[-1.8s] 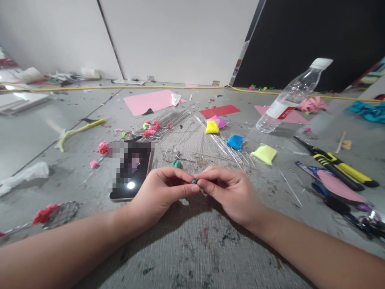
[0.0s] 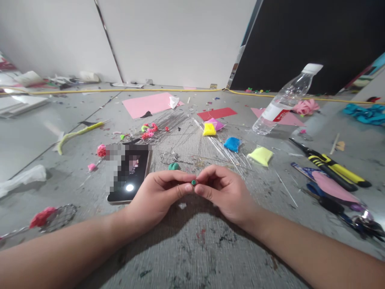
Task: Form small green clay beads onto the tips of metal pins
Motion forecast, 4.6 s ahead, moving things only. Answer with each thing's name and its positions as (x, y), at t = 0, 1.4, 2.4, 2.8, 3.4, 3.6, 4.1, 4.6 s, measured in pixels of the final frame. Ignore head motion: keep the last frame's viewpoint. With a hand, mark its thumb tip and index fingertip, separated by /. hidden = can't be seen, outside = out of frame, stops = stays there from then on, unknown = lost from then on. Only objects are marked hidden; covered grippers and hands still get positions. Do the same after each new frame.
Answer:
small green clay bead: (194, 183) (200, 197) stops
larger green clay lump: (174, 167) hidden (194, 181) (193, 181) (190, 182) (184, 177) (181, 180) (182, 182)
left hand: (196, 186)/(197, 180) (178, 176)/(183, 175) (190, 185)/(199, 176) (189, 185)/(198, 176) (190, 185)/(194, 180) (184, 182)/(189, 170) (177, 186)/(190, 170) (179, 184)/(188, 180)
right hand: (192, 187)/(200, 185) (210, 163)/(209, 178) (199, 183)/(199, 188) (199, 183)/(200, 188) (201, 177)/(202, 184) (212, 163)/(216, 181) (195, 175)/(201, 178) (197, 173)/(200, 179)

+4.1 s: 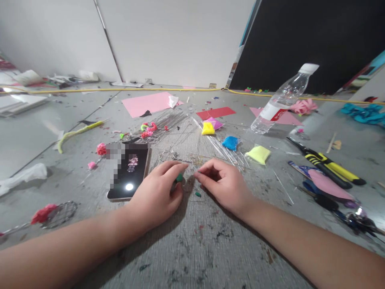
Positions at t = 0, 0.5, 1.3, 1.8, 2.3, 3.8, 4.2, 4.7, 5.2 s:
larger green clay lump: (179, 178) (180, 179) hidden hidden (177, 170) stops
left hand: (176, 184)/(188, 168) (177, 182)/(186, 178) (186, 177)/(189, 181) (188, 181)/(189, 189) (189, 186)/(190, 193) (188, 186)/(190, 192) (188, 188)/(188, 197) (185, 192)/(181, 199) (187, 191)/(185, 199)
right hand: (193, 173)/(199, 176) (195, 170)/(198, 176) (196, 175)/(192, 175) (197, 181)/(193, 185) (195, 188)/(189, 192) (195, 188)/(183, 189) (193, 190)/(185, 192) (188, 191)/(189, 194) (188, 195)/(193, 191)

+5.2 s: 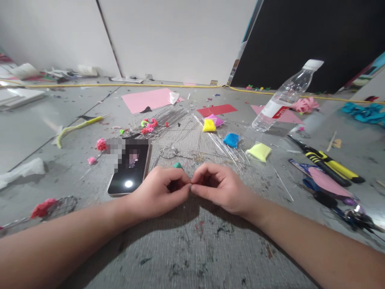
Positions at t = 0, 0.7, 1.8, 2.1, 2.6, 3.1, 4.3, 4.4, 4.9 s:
left hand: (188, 186)/(186, 194) (194, 186)/(192, 196) (197, 192)/(201, 191) (198, 192)/(200, 194) (192, 178)/(193, 179) (190, 177)/(189, 173) (194, 181)/(191, 178) stops
right hand: (189, 191)/(194, 186) (196, 177)/(195, 181) (201, 169)/(202, 174) (201, 168)/(201, 173) (206, 165)/(205, 171) (198, 181)/(199, 186) (201, 178)/(198, 180) stops

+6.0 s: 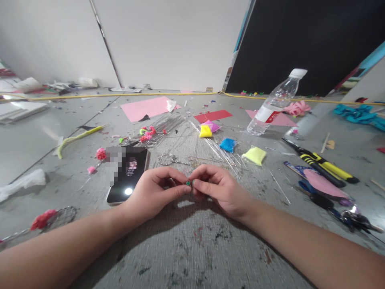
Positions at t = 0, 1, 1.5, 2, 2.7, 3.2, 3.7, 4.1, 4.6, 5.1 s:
left hand: (190, 188)/(187, 185) (191, 189)/(187, 188) (189, 189)/(186, 190) (189, 186)/(190, 185) (189, 185)/(193, 180) (190, 188)/(191, 185) (190, 188)/(191, 186) (189, 184)/(195, 182) (189, 185)/(195, 183) (190, 186)/(193, 186)

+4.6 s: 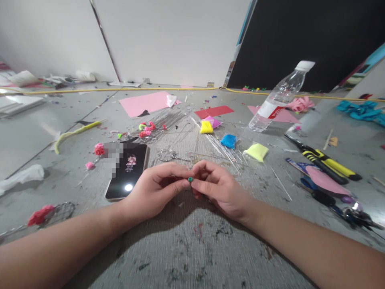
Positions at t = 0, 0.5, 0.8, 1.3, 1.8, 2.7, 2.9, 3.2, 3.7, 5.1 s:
small green clay bead: (190, 180) (191, 179) (191, 184) (192, 193) stops
larger green clay lump: hidden hidden (176, 168) (178, 171) (179, 174) (185, 177) (184, 180) (184, 176) (184, 177) (183, 173)
left hand: (190, 181)/(195, 179) (190, 182)/(193, 181) (191, 190)/(201, 191) (174, 180)/(187, 176) (174, 177)/(184, 172) (180, 183)/(191, 174) (184, 183)/(192, 176) (182, 178)/(190, 170) (177, 179)/(189, 169) (184, 183)/(188, 187)
right hand: (188, 182)/(193, 178) (191, 180)/(192, 176) (203, 163)/(206, 166) (198, 169)/(202, 169) (196, 172)/(199, 171) (191, 177)/(189, 182) (191, 180)/(191, 187) (199, 170)/(203, 178) (190, 171)/(194, 172) (197, 171)/(193, 170)

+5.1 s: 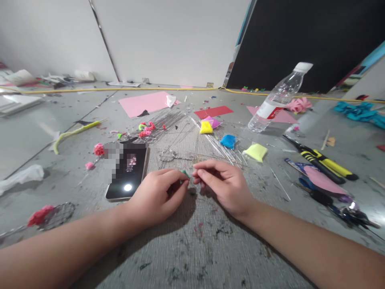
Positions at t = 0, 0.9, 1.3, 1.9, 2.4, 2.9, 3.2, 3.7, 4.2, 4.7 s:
small green clay bead: (192, 192) (192, 192) (192, 192) (192, 192) (192, 192) (192, 192) (192, 192) (192, 192) (192, 187) (192, 182)
left hand: (185, 183)/(188, 186) (185, 180)/(179, 194) (185, 177)/(177, 192) (185, 179)/(176, 194) (184, 189)/(177, 200) (182, 178)/(177, 190) (188, 190)/(186, 195) (190, 195)/(195, 188) (189, 193)/(195, 194) (195, 187)/(195, 183)
right hand: (198, 171)/(194, 170) (190, 185)/(184, 186) (191, 182)/(182, 182) (187, 184)/(187, 185) (187, 190)/(185, 192) (188, 179)/(187, 178) (194, 171)/(193, 175) (195, 169)/(195, 173) (200, 167)/(201, 173) (202, 179)/(202, 172)

